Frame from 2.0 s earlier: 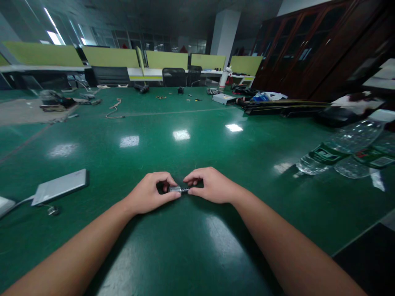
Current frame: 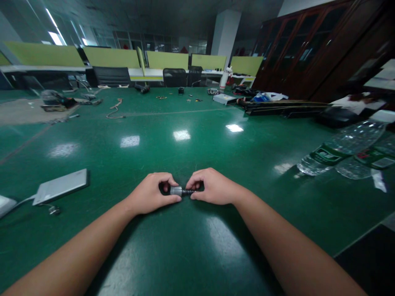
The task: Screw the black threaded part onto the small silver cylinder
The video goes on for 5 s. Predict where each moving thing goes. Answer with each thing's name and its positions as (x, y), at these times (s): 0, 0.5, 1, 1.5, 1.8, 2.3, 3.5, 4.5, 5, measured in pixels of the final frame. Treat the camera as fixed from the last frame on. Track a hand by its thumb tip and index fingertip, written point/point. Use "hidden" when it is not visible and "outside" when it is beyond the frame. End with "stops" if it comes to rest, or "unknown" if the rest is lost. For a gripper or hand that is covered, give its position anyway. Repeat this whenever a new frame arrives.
black threaded spring-like part: (189, 192) (192, 191) (198, 190) (205, 187) (204, 188) (187, 191) (187, 192) (189, 193) (191, 193)
right hand: (193, 197)/(187, 193) (197, 197)/(190, 192) (201, 196)/(194, 192) (208, 192)/(203, 189) (205, 193)/(200, 190) (192, 188)/(185, 180) (188, 199)/(184, 194) (193, 198)/(188, 195) (196, 198)/(191, 195)

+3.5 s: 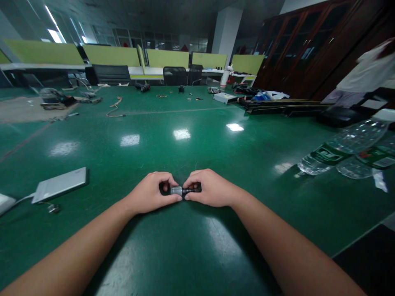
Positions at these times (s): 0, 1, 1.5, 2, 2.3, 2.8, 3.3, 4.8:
black threaded spring-like part: (187, 191) (189, 192) (191, 192) (198, 190) (203, 185) (187, 192) (188, 192) (189, 193)
right hand: (188, 198)/(184, 193) (193, 197)/(188, 194) (195, 197)/(191, 194) (200, 195)/(194, 191) (206, 191)/(201, 187) (194, 194)/(184, 184) (193, 197)/(186, 191) (194, 198)/(187, 194)

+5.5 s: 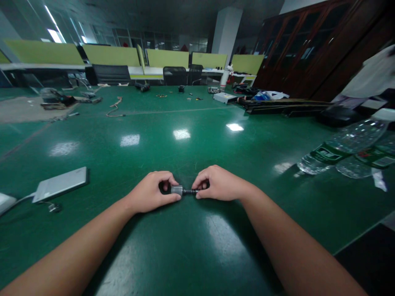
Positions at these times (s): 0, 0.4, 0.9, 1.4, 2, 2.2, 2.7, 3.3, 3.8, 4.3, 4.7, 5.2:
black threaded spring-like part: (194, 192) (199, 191) (202, 188) (189, 191) (187, 189) (188, 188) (187, 188) (187, 189) (189, 190) (191, 189) (194, 189) (203, 185)
right hand: (198, 197)/(193, 194) (202, 196)/(196, 192) (205, 193)/(199, 190) (196, 190)/(189, 182) (191, 193)/(187, 190) (188, 193)/(184, 190) (188, 194)/(184, 192) (190, 195)/(186, 193) (192, 196)/(189, 192) (195, 195)/(191, 192) (196, 194)/(193, 191) (205, 190)/(201, 186)

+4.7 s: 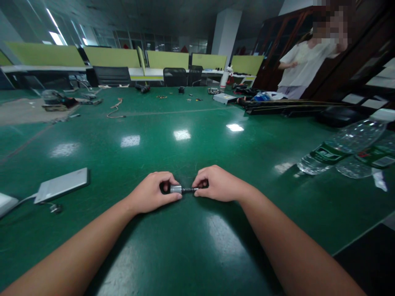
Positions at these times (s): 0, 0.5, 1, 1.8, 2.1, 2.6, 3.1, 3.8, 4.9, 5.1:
black threaded spring-like part: (194, 189) (203, 185) (192, 186) (188, 186) (186, 185) (184, 186) (186, 187) (191, 186) (186, 186) (185, 187)
right hand: (195, 194)/(192, 192) (205, 190)/(200, 187) (201, 191)/(189, 180) (192, 196)/(186, 183) (188, 191)/(184, 186) (184, 192)/(181, 188) (188, 192)/(185, 188) (193, 193)/(189, 189) (194, 191)/(183, 183) (191, 190)/(183, 182)

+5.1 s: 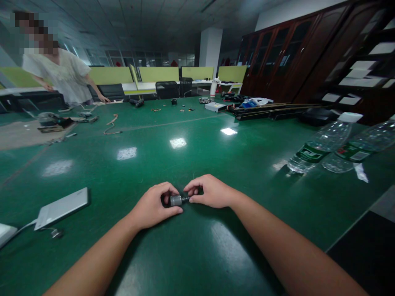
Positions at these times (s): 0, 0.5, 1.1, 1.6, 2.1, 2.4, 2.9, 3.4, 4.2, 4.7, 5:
black threaded spring-like part: (185, 198) (185, 199) (185, 199) (186, 199) (187, 199) (188, 199) (191, 198) (199, 195) (185, 199) stops
right hand: (191, 201)/(183, 194) (188, 203)/(183, 200) (186, 205)/(183, 202) (187, 205)/(186, 202) (191, 204)/(187, 201) (193, 203)/(188, 200) (196, 202)/(190, 199) (200, 201)/(196, 198) (190, 201)/(183, 196) (187, 205)/(183, 201) (186, 204)/(183, 202)

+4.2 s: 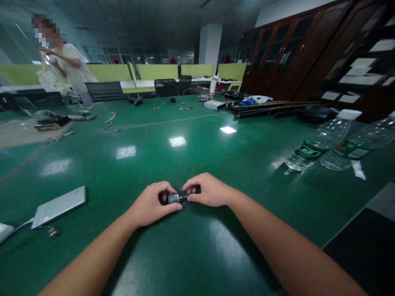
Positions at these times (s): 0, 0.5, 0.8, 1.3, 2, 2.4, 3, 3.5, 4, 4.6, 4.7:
black threaded spring-like part: (183, 197) (184, 198) (185, 197) (185, 197) (186, 198) (188, 197) (199, 195) (184, 197) stops
right hand: (189, 199)/(181, 194) (185, 203)/(181, 199) (184, 202)/(182, 200) (186, 202)/(184, 200) (190, 202)/(187, 199) (192, 202)/(189, 199) (200, 200)/(197, 197) (192, 202)/(183, 196) (189, 200)/(183, 196) (184, 203)/(181, 200) (184, 203)/(182, 200)

